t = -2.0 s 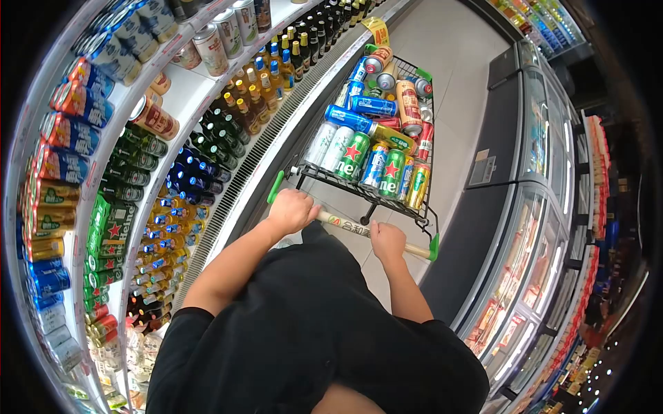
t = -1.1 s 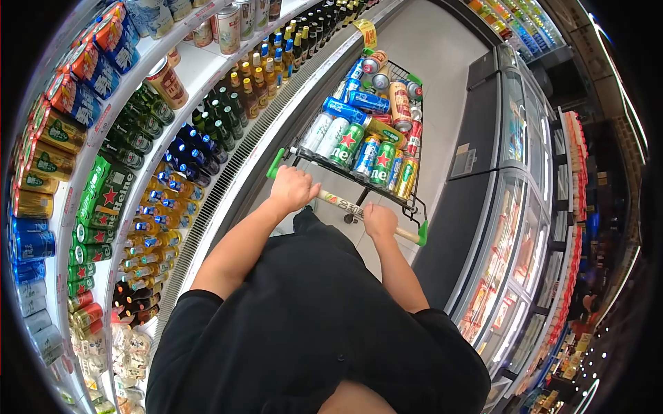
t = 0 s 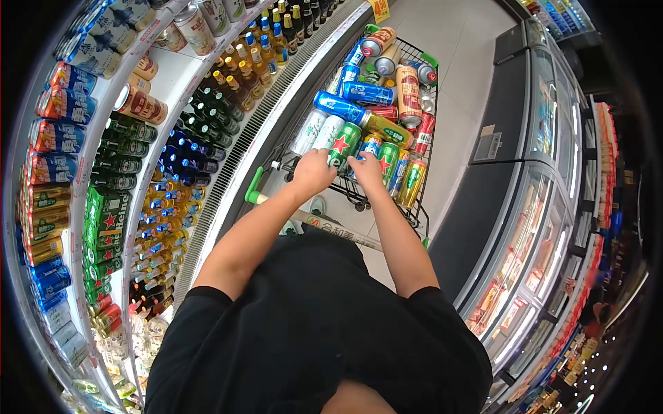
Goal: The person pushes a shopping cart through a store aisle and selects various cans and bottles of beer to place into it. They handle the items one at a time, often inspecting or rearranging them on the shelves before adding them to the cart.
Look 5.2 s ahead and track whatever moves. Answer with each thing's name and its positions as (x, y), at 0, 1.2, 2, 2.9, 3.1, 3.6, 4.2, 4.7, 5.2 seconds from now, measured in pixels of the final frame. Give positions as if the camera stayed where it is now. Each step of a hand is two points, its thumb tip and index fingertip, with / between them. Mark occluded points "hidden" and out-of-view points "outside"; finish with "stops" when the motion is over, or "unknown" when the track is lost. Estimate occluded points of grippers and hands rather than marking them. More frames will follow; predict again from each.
green Heineken can: (344, 145) (269, 160) (153, 275) (109, 295) (106, 286) (107, 279) (103, 285) stops
left hand: (331, 167)/(324, 156) (257, 223)/(237, 196) (151, 298)/(147, 288) (118, 298)/(113, 296) (112, 287)/(107, 284) (114, 280)/(107, 274) (122, 288)/(117, 286) (182, 253)/(182, 251) (327, 203)/(327, 192)
right hand: (349, 157)/(361, 154) (243, 204)/(247, 177) (146, 303)/(143, 281) (121, 307)/(112, 289) (117, 302)/(112, 278) (124, 289)/(120, 267) (151, 297)/(151, 288) (235, 270)/(236, 261) (369, 213)/(376, 206)

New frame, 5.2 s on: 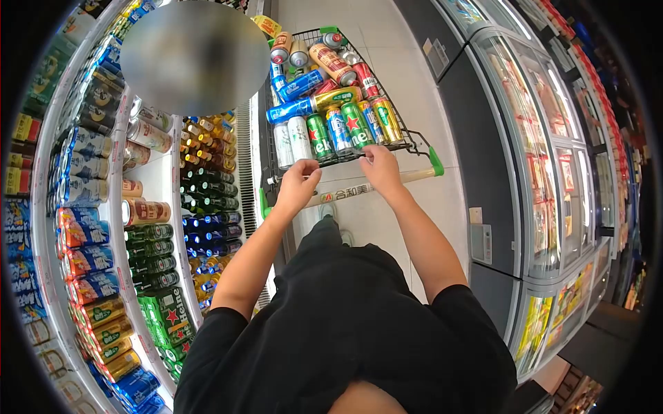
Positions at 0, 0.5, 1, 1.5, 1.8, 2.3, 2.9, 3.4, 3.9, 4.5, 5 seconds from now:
green Heineken can: (355, 125) (353, 120) (343, 112) (252, 259) (246, 343) (212, 399) (200, 392) stops
left hand: (319, 172)/(315, 166) (349, 135)/(351, 132) (351, 116)/(348, 126) (273, 250)/(262, 241) (254, 329)/(251, 323) (220, 387)/(214, 390) (205, 380)/(197, 381) (211, 376)/(201, 377) (249, 341)/(248, 339) (329, 206)/(323, 198) (317, 204)/(312, 203)
right hand: (360, 159)/(363, 150) (350, 141)/(369, 135) (345, 130)/(364, 126) (280, 267)/(268, 240) (271, 334)/(251, 320) (240, 389)/(227, 381) (212, 394)/(198, 391) (214, 391)/(201, 390) (263, 315)/(260, 307) (370, 193)/(376, 182) (368, 198)/(374, 188)

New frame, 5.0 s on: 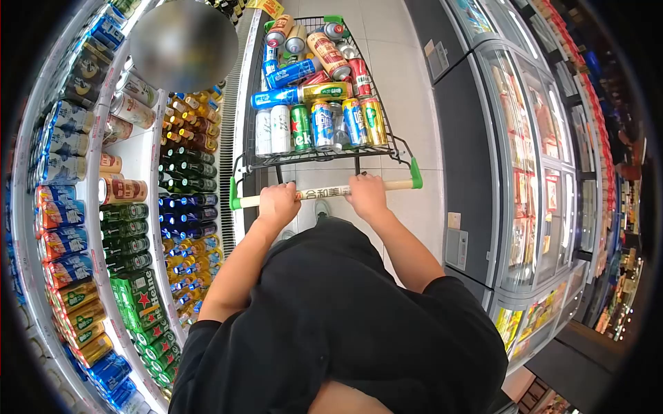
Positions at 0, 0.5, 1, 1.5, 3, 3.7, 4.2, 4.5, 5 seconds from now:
shopping cart: (316, 106) (310, 112) (299, 113) stops
gold beer can: (373, 121) (373, 121) (365, 137) (368, 132) (90, 347) stops
left hand: (296, 197)/(290, 196) (297, 207)/(289, 198) (361, 164)/(354, 152) (359, 156)/(345, 142) (105, 341)/(97, 346) (105, 333)/(96, 345) (197, 240)/(191, 233) (266, 170)/(262, 160) (303, 158)/(289, 154)
right hand: (348, 196)/(355, 187) (365, 162)/(370, 151) (359, 130)/(371, 117) (363, 129)/(376, 113) (119, 345)/(99, 331) (129, 344)/(111, 336) (234, 217)/(234, 209) (311, 152)/(316, 147) (286, 128)/(296, 123)

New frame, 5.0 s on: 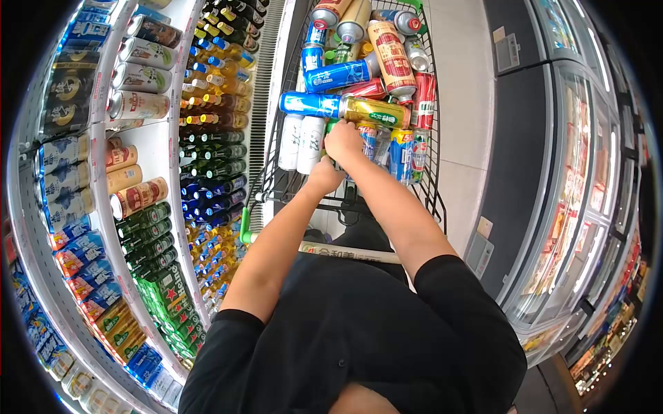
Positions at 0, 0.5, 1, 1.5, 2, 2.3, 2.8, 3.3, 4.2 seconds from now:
gold beer can: (375, 112) (370, 109) (376, 127) (239, 232) (175, 353) (154, 371) (139, 375) (137, 359) (137, 358)
left hand: (345, 171)/(330, 159) (349, 155)/(337, 141) (358, 152)/(349, 114) (250, 268)/(227, 245) (195, 357)/(179, 353) (166, 365)/(158, 372) (157, 354)/(152, 365) (159, 350)/(151, 360) (159, 347)/(152, 358)
right hand: (329, 135)/(342, 128) (377, 113)/(375, 99) (394, 143)/(386, 115) (219, 204)/(214, 178) (180, 372)/(162, 355) (161, 387)/(142, 376) (144, 382)/(127, 376) (141, 371)/(124, 365) (138, 367)/(124, 368)

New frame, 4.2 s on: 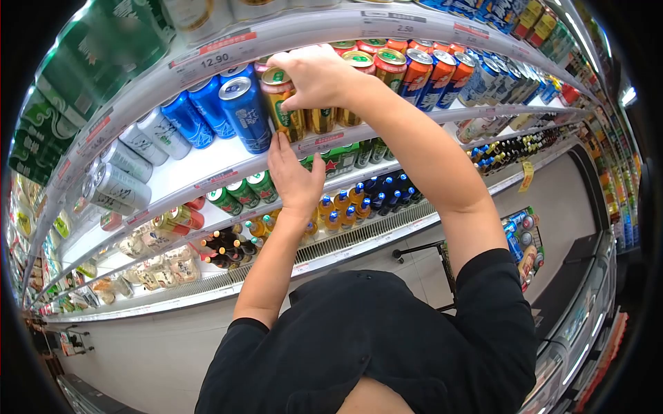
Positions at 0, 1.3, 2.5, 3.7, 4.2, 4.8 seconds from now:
blue beer can: hidden (501, 241) (449, 230) (210, 125) (216, 126) (216, 126)
left hand: (314, 156)/(278, 135) (493, 257)/(486, 248) (454, 244)/(444, 227) (228, 147)/(210, 125) (228, 154)/(194, 139) (450, 252)/(451, 246)
right hand: (285, 105)/(273, 67) (494, 256)/(505, 249) (440, 261)/(451, 235) (226, 183)/(236, 146) (261, 224)/(259, 199) (484, 251)/(484, 251)

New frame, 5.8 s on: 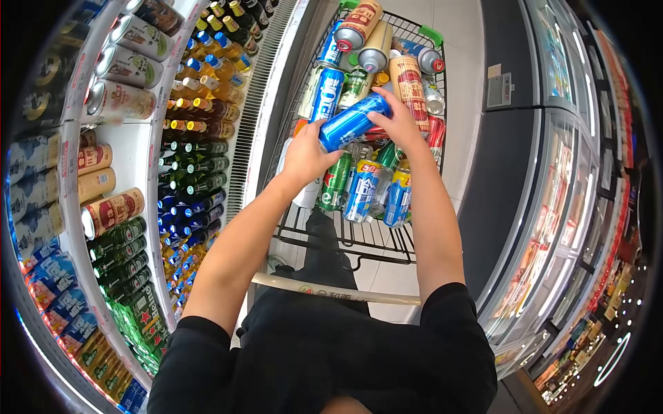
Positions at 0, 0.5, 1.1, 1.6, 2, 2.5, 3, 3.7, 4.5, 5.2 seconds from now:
blue beer can: (354, 122) (226, 276) (183, 405) outside (139, 405) (141, 412) stops
white beer can: (308, 190) (308, 190) (308, 190) (308, 190) (308, 190) (308, 190) (308, 190) (308, 190) (310, 170) (201, 341)
left hand: (339, 153)/(321, 122) (245, 306)/(183, 277) (190, 408)/(180, 406) outside (148, 406)/(137, 406) (146, 404)/(134, 403) (165, 402)/(159, 404) (286, 252)/(277, 232) (312, 201)/(293, 183) (238, 360)/(207, 330)
right hand: (369, 116)/(372, 92) (257, 266)/(241, 240) (184, 405)/(180, 396) (181, 409)/(166, 402) outside outside (189, 397)/(182, 397) (322, 185)/(334, 166) (302, 166)/(317, 154) (187, 367)/(166, 333)

